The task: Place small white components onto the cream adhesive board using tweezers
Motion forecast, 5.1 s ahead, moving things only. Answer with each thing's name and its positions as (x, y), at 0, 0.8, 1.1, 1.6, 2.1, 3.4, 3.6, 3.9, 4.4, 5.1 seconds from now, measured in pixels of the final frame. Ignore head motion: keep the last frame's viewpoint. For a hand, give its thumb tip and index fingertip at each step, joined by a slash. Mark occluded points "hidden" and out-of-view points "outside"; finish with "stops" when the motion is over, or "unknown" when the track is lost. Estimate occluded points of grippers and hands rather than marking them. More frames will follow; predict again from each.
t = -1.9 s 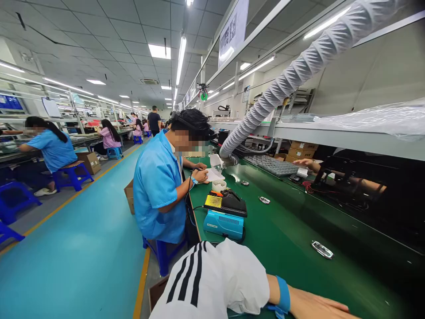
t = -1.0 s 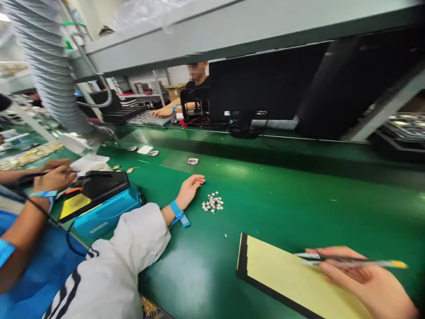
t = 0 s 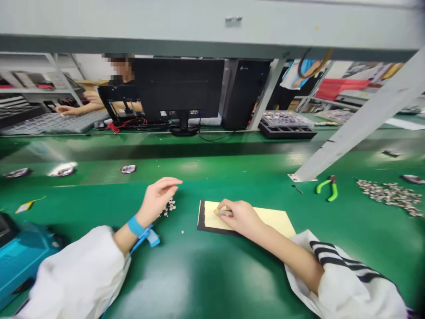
metal tweezers with yellow end: (224, 213) (201, 229) (199, 226) (200, 226) (221, 202) (218, 205) (225, 197) (224, 193) (203, 220) (202, 217)
small white component: hidden hidden hidden hidden (201, 208) hidden hidden hidden (228, 201) (228, 201)
left hand: (177, 188)/(181, 185) (203, 212)/(202, 209) (205, 214)/(199, 212) (204, 211)/(202, 213) (202, 212)/(199, 198) (205, 219)/(207, 210) (189, 205)/(193, 197) (171, 198)/(172, 197) (174, 198)/(173, 200) (191, 205)/(192, 200)
right hand: (222, 213)/(219, 212) (208, 230)/(209, 222) (206, 229)/(209, 227) (204, 229)/(205, 223) (205, 209)/(205, 214) (202, 213)/(209, 215) (221, 206)/(219, 206) (223, 201)/(226, 201) (202, 221)/(202, 210) (200, 221)/(203, 211)

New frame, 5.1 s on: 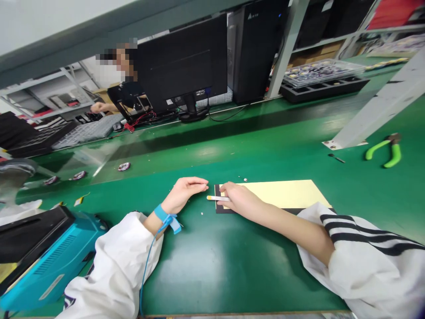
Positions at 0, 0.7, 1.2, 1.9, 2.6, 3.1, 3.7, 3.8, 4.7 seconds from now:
metal tweezers with yellow end: (221, 198) (223, 190) (229, 187) (230, 188) (231, 188) (224, 189) (224, 188) (224, 188) (231, 181)
small white component: hidden (206, 186) (212, 193) (214, 196) (213, 194) (215, 197) (215, 197) (215, 197) hidden
left hand: (207, 187)/(207, 182) (208, 189)/(205, 185) (210, 199)/(209, 195) (212, 201)/(213, 199) (213, 199)/(209, 193) (215, 203)/(212, 196) (215, 203)/(211, 197) (215, 203)/(211, 198) (212, 198)/(210, 184)
right hand: (220, 202)/(221, 193) (224, 193)/(223, 195) (214, 197)/(214, 200) (214, 197)/(219, 202) (216, 195)/(218, 198) (216, 197)/(221, 202) (217, 198)/(220, 202) (217, 198)/(220, 202) (221, 196)/(226, 191)

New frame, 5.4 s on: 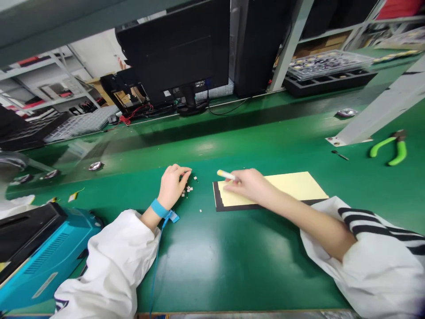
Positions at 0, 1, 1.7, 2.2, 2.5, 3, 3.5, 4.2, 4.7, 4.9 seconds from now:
metal tweezers with yellow end: (230, 176) (222, 181) (227, 180) (244, 161) (223, 187) (221, 192) (229, 182) stops
small white component: hidden (207, 189) (210, 194) (234, 178) (246, 169) stops
left hand: (189, 173)/(192, 172) (207, 194)/(205, 186) (211, 197)/(205, 185) (195, 178)/(195, 171) (197, 180)/(198, 181) (207, 186)/(210, 185) (212, 190)/(206, 187) (210, 193)/(209, 190) (211, 195)/(211, 192) (213, 195)/(212, 193)
right hand: (225, 186)/(230, 186) (208, 190)/(212, 195) (213, 193)/(219, 197) (242, 170)/(244, 170) (221, 196)/(224, 193) (223, 196)/(224, 199) (212, 191)/(215, 194) (212, 191)/(215, 194) (212, 192)/(216, 196) (210, 194)/(219, 197)

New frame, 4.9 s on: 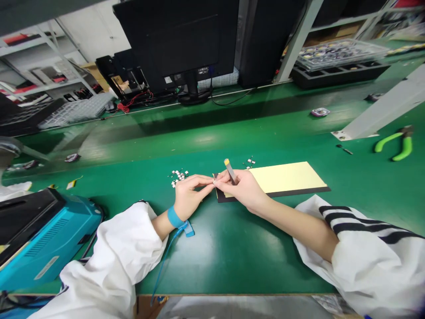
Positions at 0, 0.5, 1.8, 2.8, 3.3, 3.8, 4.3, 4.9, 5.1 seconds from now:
metal tweezers with yellow end: (232, 174) (236, 162) (220, 193) (228, 174) (229, 173) (228, 173) (234, 166) (218, 196) (219, 194)
left hand: (215, 185)/(214, 183) (207, 178)/(210, 171) (199, 177)/(202, 176) (213, 185)/(213, 183) (214, 188)/(214, 188) (217, 192)/(215, 189) (174, 174)/(179, 173) (179, 167)/(177, 167) (187, 166)/(183, 166)
right hand: (213, 183)/(221, 187) (224, 175)/(227, 171) (225, 193)/(223, 194) (213, 182)/(214, 186) (215, 186)/(216, 188) (213, 187)/(216, 183) (229, 175)/(232, 174) (229, 196)/(225, 197) (225, 196)/(224, 196)

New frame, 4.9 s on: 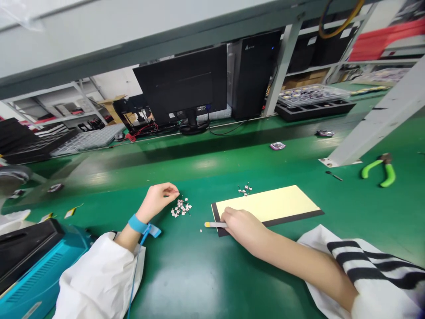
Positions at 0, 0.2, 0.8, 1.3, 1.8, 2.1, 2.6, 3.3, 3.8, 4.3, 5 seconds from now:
metal tweezers with yellow end: (218, 225) (219, 222) (225, 199) (225, 205) (226, 202) (227, 203) (242, 180) (221, 226) (225, 205) (222, 207) (226, 201)
small white component: hidden hidden hidden hidden hidden hidden hidden (196, 201) (207, 216) (208, 218) hidden
left hand: (180, 194)/(178, 194) (187, 194)/(184, 193) (207, 213)/(207, 210) (208, 215)/(211, 211) (210, 217)/(213, 213) (210, 217)/(211, 211) (182, 197)/(188, 195) (198, 201)/(199, 198) (209, 218)/(208, 218) (209, 221)/(209, 219) (211, 221)/(212, 215)
right hand: (230, 225)/(226, 226) (226, 225)/(225, 225) (213, 210)/(214, 215) (210, 214)/(215, 219) (211, 216)/(221, 220) (210, 216)/(216, 216) (238, 191)/(237, 190) (229, 226)/(225, 229) (210, 214)/(214, 219) (208, 219)/(213, 224) (215, 217)/(223, 213)

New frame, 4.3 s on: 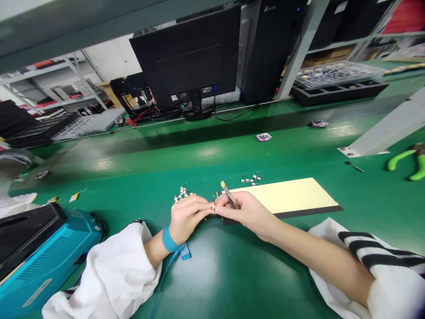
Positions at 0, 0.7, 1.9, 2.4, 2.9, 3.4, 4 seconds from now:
metal tweezers with yellow end: (230, 197) (234, 190) (223, 222) (229, 204) (233, 192) (232, 194) (236, 192)
left hand: (214, 210)/(214, 209) (217, 210)/(218, 204) (209, 205)/(217, 205) (210, 198)/(211, 198) (211, 203)/(213, 202) stops
right hand: (214, 209)/(219, 214) (221, 207)/(229, 203) (244, 217)/(235, 219) (228, 207)/(231, 213) (216, 202)/(218, 208) (216, 202)/(217, 207) (217, 202)/(224, 206)

